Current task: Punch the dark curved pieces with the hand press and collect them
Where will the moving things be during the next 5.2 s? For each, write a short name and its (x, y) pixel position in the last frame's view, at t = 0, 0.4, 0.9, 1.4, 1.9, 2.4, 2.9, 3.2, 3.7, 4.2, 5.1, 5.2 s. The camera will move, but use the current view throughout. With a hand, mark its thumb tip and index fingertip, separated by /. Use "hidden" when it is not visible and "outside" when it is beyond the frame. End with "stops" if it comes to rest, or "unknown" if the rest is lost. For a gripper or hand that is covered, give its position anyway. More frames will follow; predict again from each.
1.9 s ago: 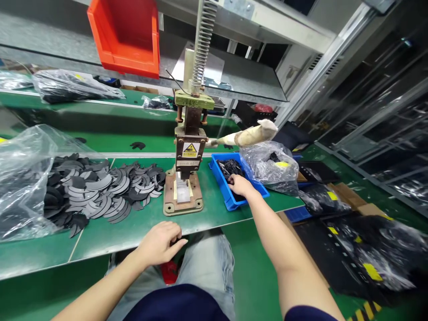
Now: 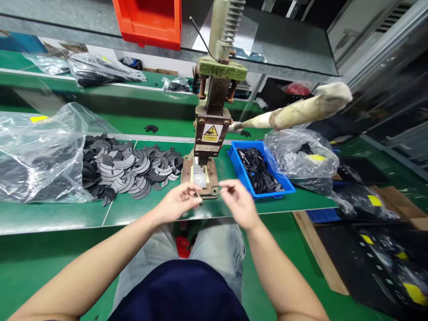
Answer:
tape-wrapped press lever: (296, 114) (286, 115) (245, 168) (244, 164) stops
small black plastic strip: (199, 195) (199, 170) (198, 169) hidden hidden hidden hidden hidden hidden (198, 171) stops
dark curved piece: hidden hidden hidden (127, 190) (145, 195) (155, 206) (159, 191) (188, 169) (195, 173) hidden hidden hidden
dark curved piece: hidden hidden hidden hidden hidden hidden hidden hidden hidden hidden (169, 203) (172, 215)
left hand: (201, 199)/(198, 193) (195, 170)/(198, 172) (196, 171)/(197, 167) (134, 192)/(131, 187) (151, 203)/(149, 196) (156, 222)/(156, 208) (158, 195)/(154, 198) (192, 169)/(184, 172) (200, 168)/(194, 169) (189, 162)/(184, 165) (167, 221)/(176, 210) (166, 224)/(179, 221)
right hand: (224, 193)/(222, 183) (284, 111)/(274, 107) (241, 188)/(238, 193) (237, 190)/(238, 194) (238, 187)/(239, 193) (238, 189)/(240, 194) stops

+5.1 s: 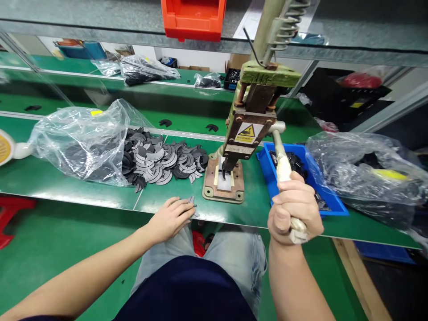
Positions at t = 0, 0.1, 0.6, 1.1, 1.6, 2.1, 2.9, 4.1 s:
tape-wrapped press lever: (285, 175) (286, 175) (286, 176) (286, 176) (286, 175) (401, 115) stops
small black plastic strip: (224, 173) (224, 173) (224, 173) (224, 173) (224, 173) (221, 173) (226, 200) (232, 205)
dark curved piece: hidden hidden hidden hidden hidden (213, 179) (214, 205) (224, 213)
dark curved piece: (192, 202) (193, 215) (208, 174) (217, 166) (217, 167) (213, 169) (218, 190) (223, 196)
left hand: (188, 220)/(198, 210) (187, 223)/(199, 222) (210, 173)/(205, 176) (221, 168)/(215, 169) (220, 169)/(213, 169) (220, 169)/(209, 173) (226, 196)/(213, 198) (229, 202)/(220, 203)
right hand: (279, 208)/(279, 213) (280, 208)/(279, 212) (278, 207)/(280, 213) (282, 208)/(279, 213) (289, 205)/(284, 210) (316, 171)/(329, 152) (225, 204)/(223, 202) (236, 207)/(232, 202)

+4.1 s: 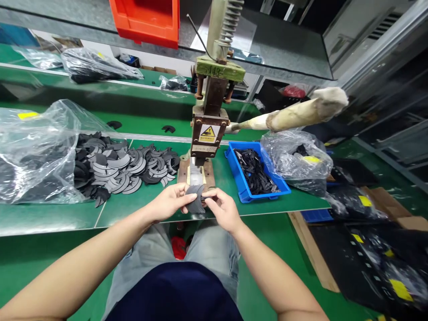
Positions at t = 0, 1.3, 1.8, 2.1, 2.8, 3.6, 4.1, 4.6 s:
tape-wrapped press lever: (291, 116) (291, 116) (291, 116) (291, 116) (291, 116) (291, 116) (260, 152) (238, 164)
small black plastic strip: hidden hidden hidden (258, 178) (207, 206) (187, 173) (196, 169) (187, 167)
left hand: (199, 196)/(192, 198) (193, 219)/(187, 221) (194, 220)/(187, 221) (194, 220)/(187, 221) (204, 210)/(209, 204) (184, 175)/(187, 174) (189, 172)/(195, 171) (188, 171)/(195, 170)
right hand: (206, 199)/(203, 196) (251, 179)/(254, 175) (251, 186)/(252, 181) (253, 177)/(255, 175) (212, 197)/(209, 203) (249, 161)/(256, 146) (254, 157)/(259, 171) (237, 195)/(232, 193)

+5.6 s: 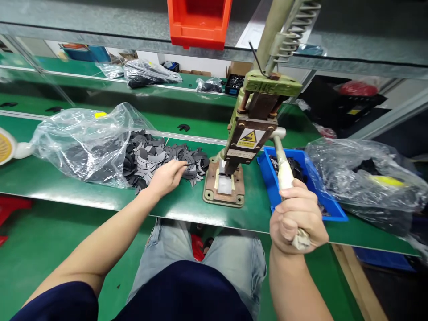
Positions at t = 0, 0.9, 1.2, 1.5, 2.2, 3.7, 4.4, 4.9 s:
dark curved piece: (185, 167) (220, 172) (221, 178) (223, 179) hidden hidden hidden hidden
dark curved piece: hidden hidden hidden hidden hidden (190, 186) (196, 189) (194, 198)
left hand: (187, 169)/(189, 166) (227, 173)/(218, 175) (225, 174)/(220, 175) (228, 176)/(225, 176) (178, 180)/(182, 174) (192, 191)/(185, 179) (199, 197)/(200, 185) (200, 206)/(202, 194)

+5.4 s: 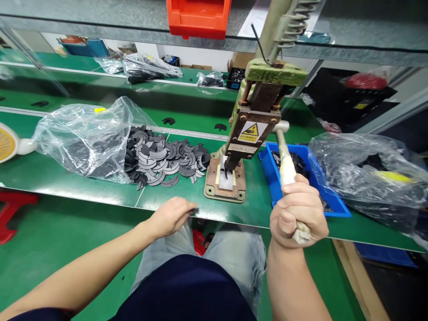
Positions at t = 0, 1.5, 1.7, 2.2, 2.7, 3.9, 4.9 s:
tape-wrapped press lever: (289, 176) (286, 174) (286, 174) (398, 98) (409, 112) stops
small black plastic strip: (226, 173) (226, 173) (226, 173) (222, 172) (225, 202) (222, 207) (249, 202)
dark curved piece: hidden hidden hidden (214, 178) (213, 208) (213, 210) (237, 204)
dark curved piece: (194, 210) (219, 165) (219, 165) (215, 167) (215, 192) (219, 196) (239, 195)
left hand: (189, 213)/(198, 209) (224, 169)/(217, 171) (225, 170)/(216, 172) (221, 169)/(211, 173) (221, 199)/(210, 202) (219, 198)/(203, 203) (210, 210)/(201, 214)
right hand: (283, 210)/(283, 216) (285, 207)/(287, 217) (286, 209)/(285, 218) (381, 136)/outside (218, 200)/(221, 199) (220, 209)/(217, 208) (249, 197)/(250, 200)

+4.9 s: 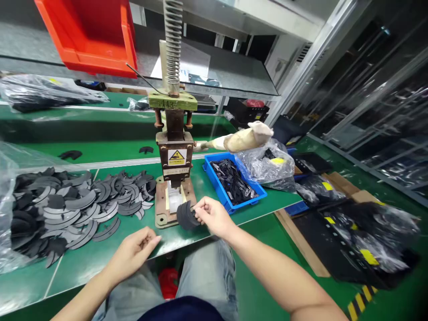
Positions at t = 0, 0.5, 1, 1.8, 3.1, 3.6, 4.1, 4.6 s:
tape-wrapped press lever: (235, 141) (235, 141) (235, 141) (235, 141) (235, 141) (231, 140) (210, 184) (211, 182)
small black plastic strip: hidden hidden hidden (231, 177) (179, 242) (171, 190) stops
left hand: (161, 238)/(153, 247) (161, 244)/(154, 252) (159, 243)/(152, 251) (163, 246)/(156, 252) (177, 251)/(174, 238) (168, 192)/(172, 192) (169, 191)/(172, 193) (165, 201)/(168, 195)
right hand: (194, 208)/(196, 211) (208, 150)/(211, 153) (215, 151)/(219, 148) (226, 176)/(229, 173) (182, 245)/(175, 238) (230, 137)/(221, 127) (208, 213)/(210, 216) (213, 218)/(210, 221)

